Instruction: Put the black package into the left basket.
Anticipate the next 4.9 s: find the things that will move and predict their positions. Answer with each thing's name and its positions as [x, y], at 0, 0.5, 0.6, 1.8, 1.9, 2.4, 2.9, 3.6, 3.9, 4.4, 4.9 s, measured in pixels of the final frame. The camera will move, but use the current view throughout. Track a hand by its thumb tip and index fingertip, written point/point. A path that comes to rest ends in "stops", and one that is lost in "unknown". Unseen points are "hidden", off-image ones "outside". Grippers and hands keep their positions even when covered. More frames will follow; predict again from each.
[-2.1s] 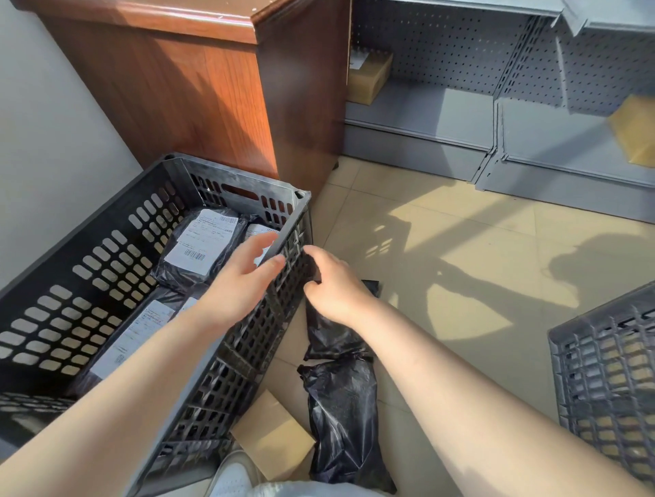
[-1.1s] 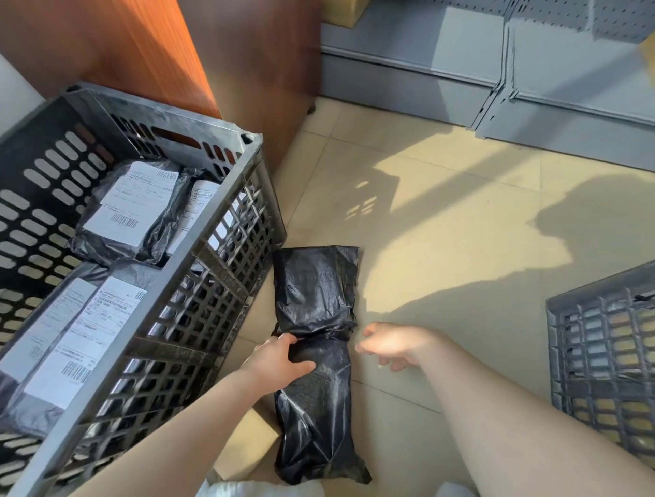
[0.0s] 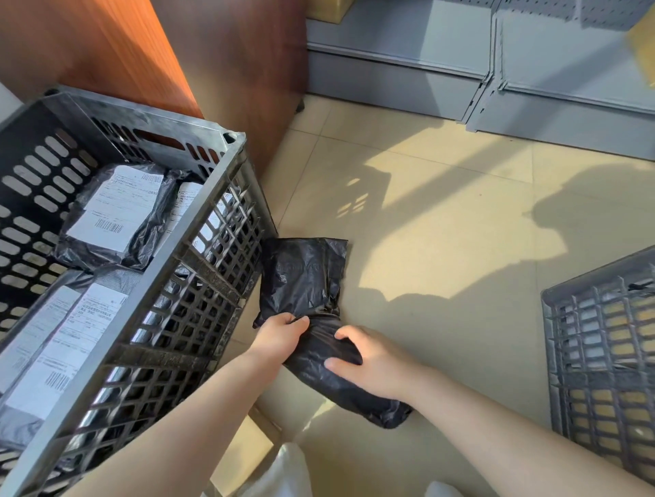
long black plastic package: [340, 369] [343, 334] [347, 332] [291, 212] [257, 193] [114, 173] [109, 205] [163, 215] [177, 215] [183, 213] [160, 215]
left hand: [311, 315]/[307, 327] [298, 302]/[301, 315] [298, 306]/[302, 316] [260, 212]/[266, 207] [217, 188]/[229, 189] [82, 170]/[110, 188] [80, 200]/[91, 212] [153, 215]/[155, 214] [166, 223]/[151, 214] [166, 223]/[178, 201] [169, 167]/[172, 153]
right hand: [326, 360]/[334, 334] [353, 353]/[351, 327] [354, 348]/[354, 327] [343, 216]/[329, 216] [312, 195]/[297, 198] [190, 191]/[206, 204] [209, 258]/[185, 200] [205, 268]/[183, 201] [207, 267]/[185, 200] [200, 262]/[183, 202] [247, 254]/[262, 208]

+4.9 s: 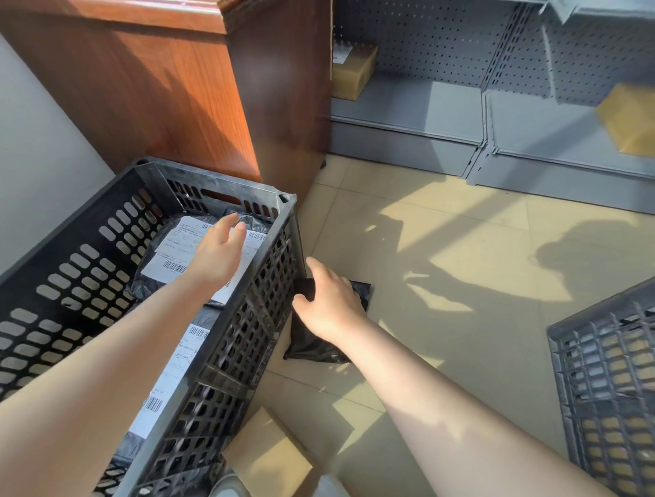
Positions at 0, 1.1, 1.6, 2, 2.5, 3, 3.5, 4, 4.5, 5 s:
small black plastic package: [327, 323] [327, 323] [336, 313] [339, 309] [353, 296] [362, 319] [369, 307] [366, 270] [287, 223] [178, 236]
left hand: [243, 222]/[241, 210] [307, 331]/[286, 306] [308, 336]/[301, 330] [318, 329]/[317, 324] [339, 335]/[337, 312] [346, 335]/[342, 323] [340, 322]/[330, 313] [335, 288]/[320, 270] [250, 247]/[250, 229] [151, 257]/[147, 253]
right hand: [301, 290]/[311, 253] [353, 331]/[363, 311] [342, 346]/[345, 323] [341, 332]/[348, 320] [339, 289]/[345, 301] [364, 314]/[363, 317] [382, 295]/[371, 299] [385, 260]/[369, 261] [329, 228]/[311, 239] [238, 279]/[243, 253]

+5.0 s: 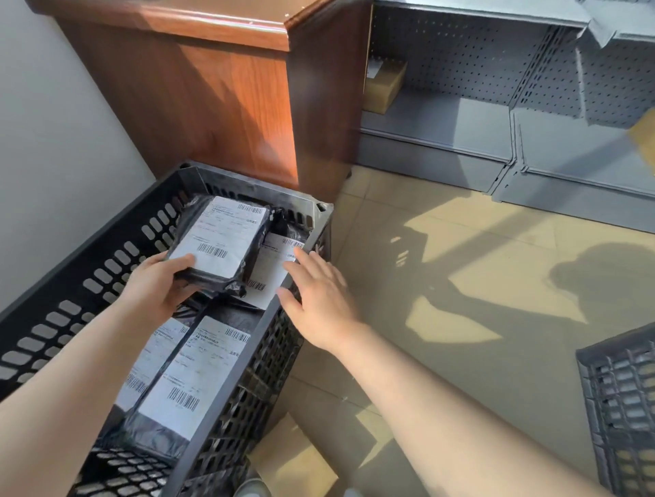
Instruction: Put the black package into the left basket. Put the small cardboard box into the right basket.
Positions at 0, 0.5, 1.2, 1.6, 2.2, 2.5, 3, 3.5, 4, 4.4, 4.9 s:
small black plastic package: [220, 240] [206, 245] [217, 245] stops
small cardboard box: [292, 460] [292, 460] [292, 460] [292, 460] [292, 460] [292, 460] [292, 460] [292, 460] [301, 473] [318, 451] [353, 406]
left hand: [193, 259]/[187, 254] [183, 261]/[172, 252] [201, 261]/[195, 230] [231, 268]/[240, 253] [247, 250]/[248, 231] [307, 256]/[305, 228] [344, 345]/[349, 316] [308, 393]/[295, 375] [292, 408]/[278, 416] [300, 399]/[295, 410] [328, 361]/[329, 370]
right hand: [280, 285]/[283, 260] [273, 290]/[285, 267] [274, 290]/[286, 266] [275, 291]/[286, 265] [303, 291]/[314, 251] [345, 297]/[363, 259] [380, 361]/[400, 331] [352, 410]/[364, 416] [343, 448]/[341, 471] [353, 425]/[350, 440] [386, 383]/[382, 388]

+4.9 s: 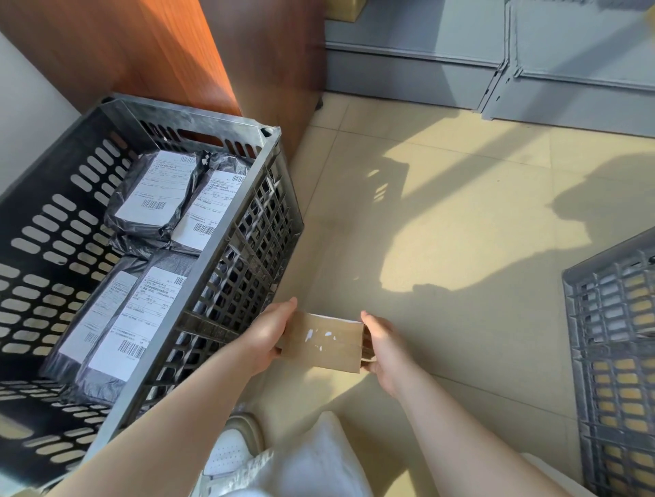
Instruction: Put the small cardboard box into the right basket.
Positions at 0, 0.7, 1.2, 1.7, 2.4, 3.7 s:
small cardboard box: [321, 342] [326, 308] [361, 264] [549, 244] outside outside
left hand: [296, 302]/[299, 311] [304, 294]/[306, 277] [331, 243]/[329, 234] [499, 196]/[466, 181] outside outside
right hand: [357, 318]/[355, 323] [349, 310]/[354, 303] [391, 257]/[386, 268] [566, 251]/[536, 261] outside outside

